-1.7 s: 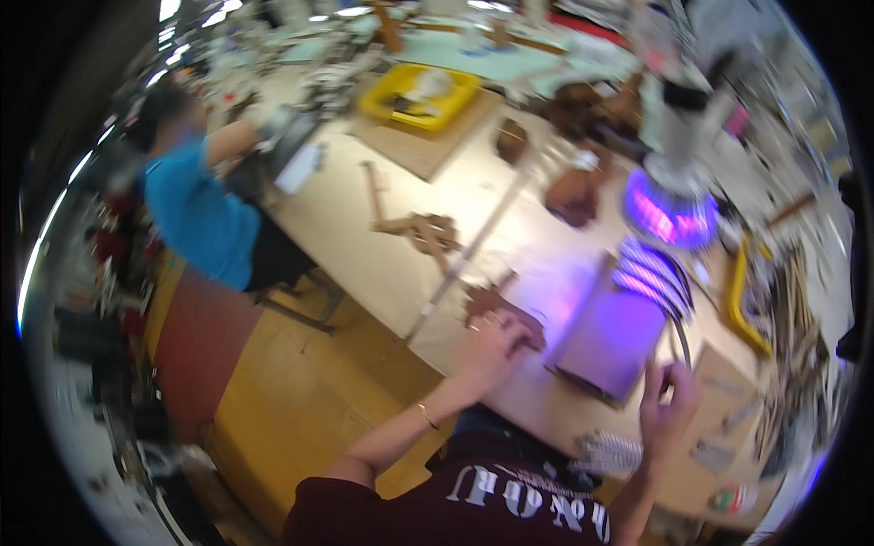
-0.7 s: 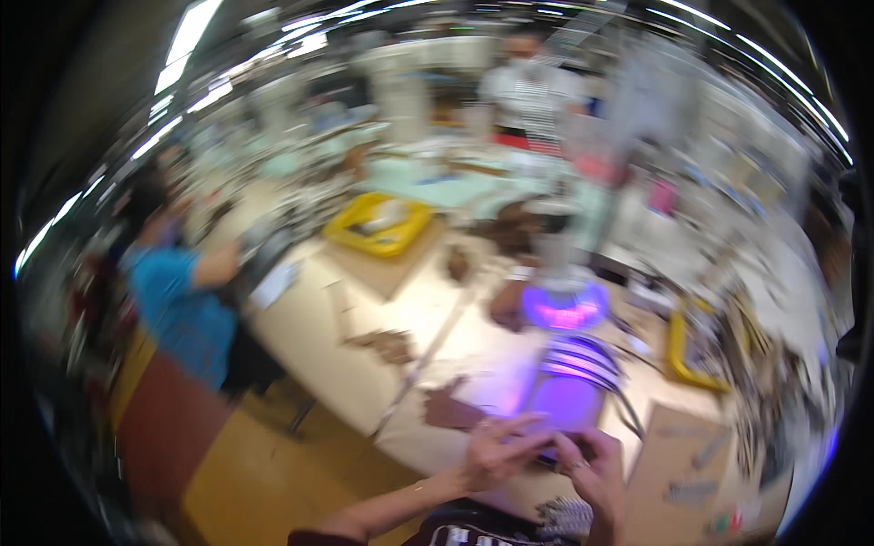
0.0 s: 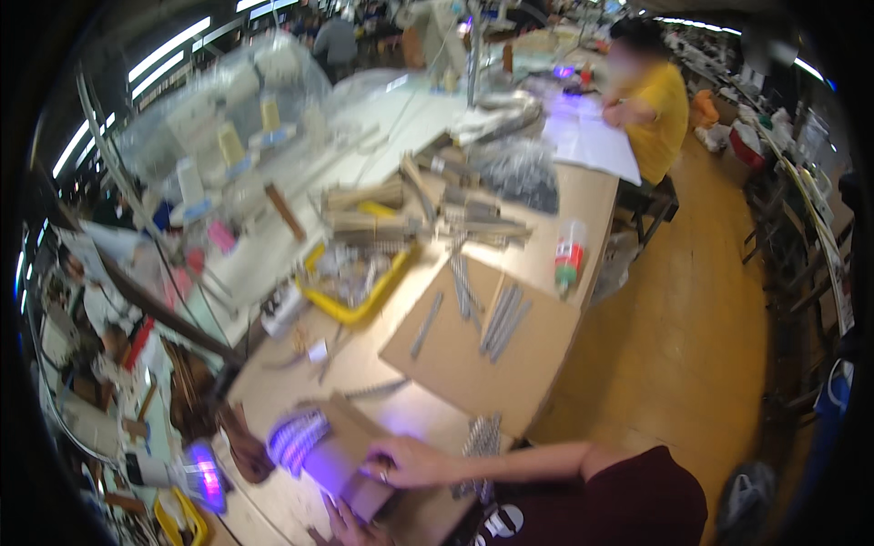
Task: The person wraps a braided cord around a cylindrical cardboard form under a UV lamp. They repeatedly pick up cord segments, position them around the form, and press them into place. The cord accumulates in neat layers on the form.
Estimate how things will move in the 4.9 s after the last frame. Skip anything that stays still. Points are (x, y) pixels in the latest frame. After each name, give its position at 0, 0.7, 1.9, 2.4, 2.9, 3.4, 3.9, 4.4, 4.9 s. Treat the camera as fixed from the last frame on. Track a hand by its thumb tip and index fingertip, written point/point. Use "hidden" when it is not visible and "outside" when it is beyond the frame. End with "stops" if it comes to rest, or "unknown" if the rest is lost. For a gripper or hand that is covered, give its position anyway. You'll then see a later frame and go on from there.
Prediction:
silver braided cord segment: hidden (470, 452) (419, 450) (363, 467) (358, 480) (345, 502) (357, 490) (353, 472) (374, 460)
left hand: (357, 513)/(329, 494) (485, 498)/(474, 493) (419, 477)/(391, 461) (334, 491)/(338, 476) (352, 484)/(356, 475) (342, 513)/(321, 508) (358, 499)/(343, 494) (364, 494)/(356, 489) (364, 491)/(355, 490)
right hand: (364, 471)/(372, 461) (492, 435)/(486, 421) (447, 429)/(448, 428) (439, 407)/(436, 390) (377, 478)/(367, 469) (365, 484)/(342, 486) (359, 479)/(353, 470) (346, 467)/(352, 458) (376, 472)/(372, 454)

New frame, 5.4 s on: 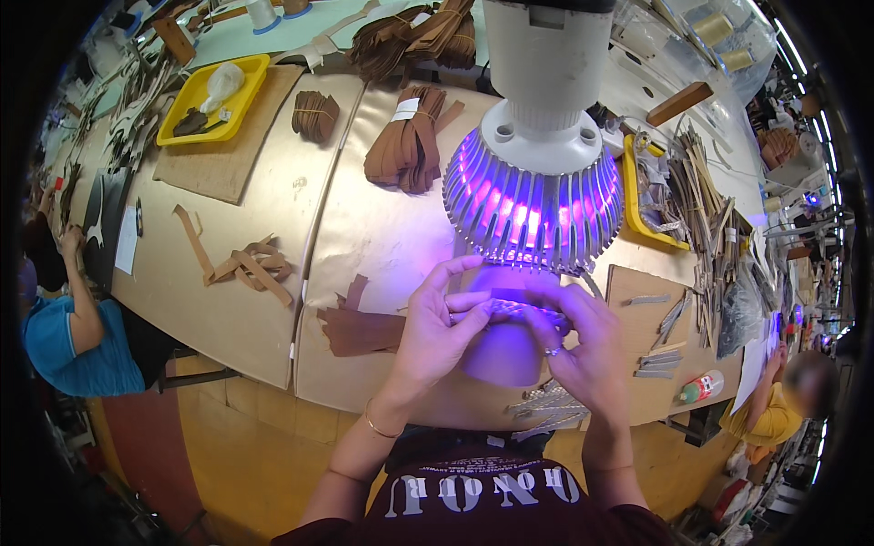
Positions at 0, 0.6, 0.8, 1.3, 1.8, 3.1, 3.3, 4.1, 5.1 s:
silver braided cord segment: (516, 311) (513, 301) (512, 299) (516, 298) (510, 296) (508, 294) (500, 290) (508, 305) (493, 313)
left hand: (489, 302)/(476, 259) (486, 307)/(478, 262) (487, 307)/(479, 262) (484, 300)/(470, 260) (474, 313)/(472, 289) (478, 325)/(494, 303) (472, 326)/(485, 294) (503, 361)/(508, 319) (502, 371)/(505, 326)
right hand: (529, 319)/(537, 288) (523, 303)/(534, 282) (521, 305)/(531, 291) (519, 300)/(519, 289) (511, 295)/(514, 286) (533, 289)/(546, 302) (528, 294)/(540, 304) (549, 309)/(547, 320) (526, 316)/(532, 326)

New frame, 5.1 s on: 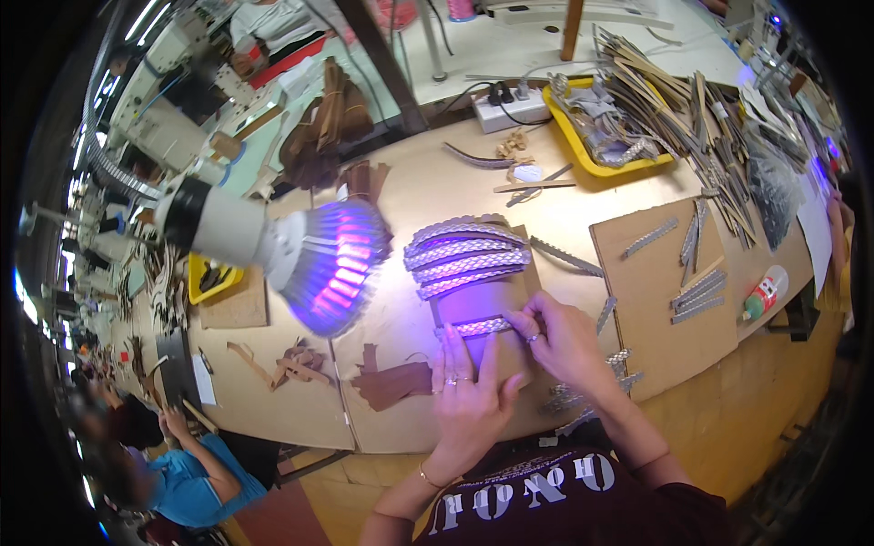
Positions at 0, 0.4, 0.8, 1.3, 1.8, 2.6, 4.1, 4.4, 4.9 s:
silver braided cord segment: (478, 328) (483, 276) (469, 286) stops
brown leather strip: hidden hidden hidden (408, 371) (303, 398) (498, 330) (483, 334) stops
silver braided cord segment: hidden hidden hidden hidden hidden hidden (577, 368) (515, 377) (518, 322)
left hand: (510, 374)/(489, 336) (478, 385)/(458, 366) (428, 373)/(419, 362) (417, 371)/(413, 359) (313, 397)/(309, 387) (434, 338)/(428, 321) (499, 406)/(489, 383) (480, 386)/(462, 360) (432, 355)/(428, 345)
right hand: (512, 317)/(530, 320) (530, 262)/(547, 275) (476, 420)/(495, 407) (459, 418)/(456, 409) (433, 428)/(430, 406) (534, 303)/(540, 284) (589, 369)/(590, 363) (550, 373)/(544, 376) (515, 319)/(511, 271)

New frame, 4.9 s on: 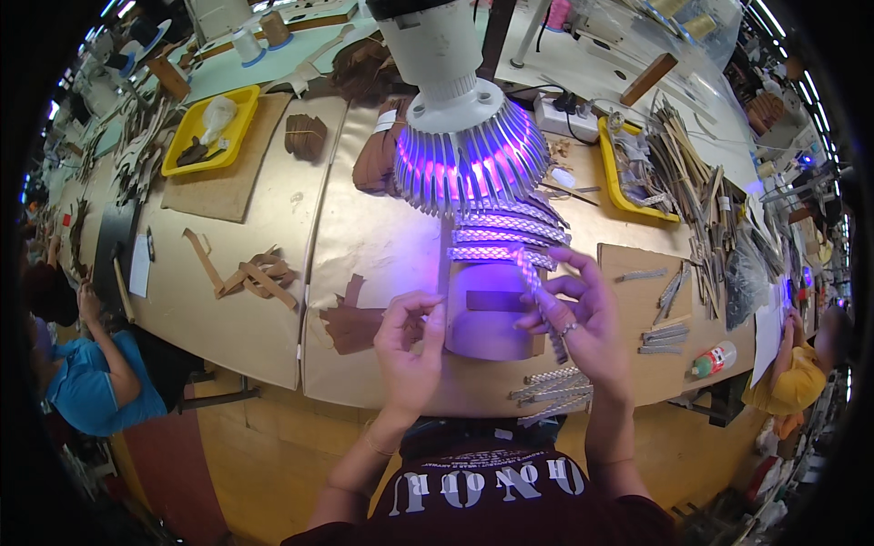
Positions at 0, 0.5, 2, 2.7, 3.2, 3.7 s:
silver braided cord segment: (541, 300) (529, 260) (498, 307) (498, 306) (497, 306) (518, 309)
left hand: (437, 309)/(435, 299) (481, 317)/(484, 300) (465, 318)/(454, 281) (462, 316)/(449, 281) (464, 313)/(449, 288) (482, 339)/(484, 314)
right hand: (542, 296)/(547, 253) (537, 255)/(583, 199) (497, 306)/(518, 292) (492, 306)/(522, 289) (487, 306)/(512, 271) (518, 316)/(538, 290)

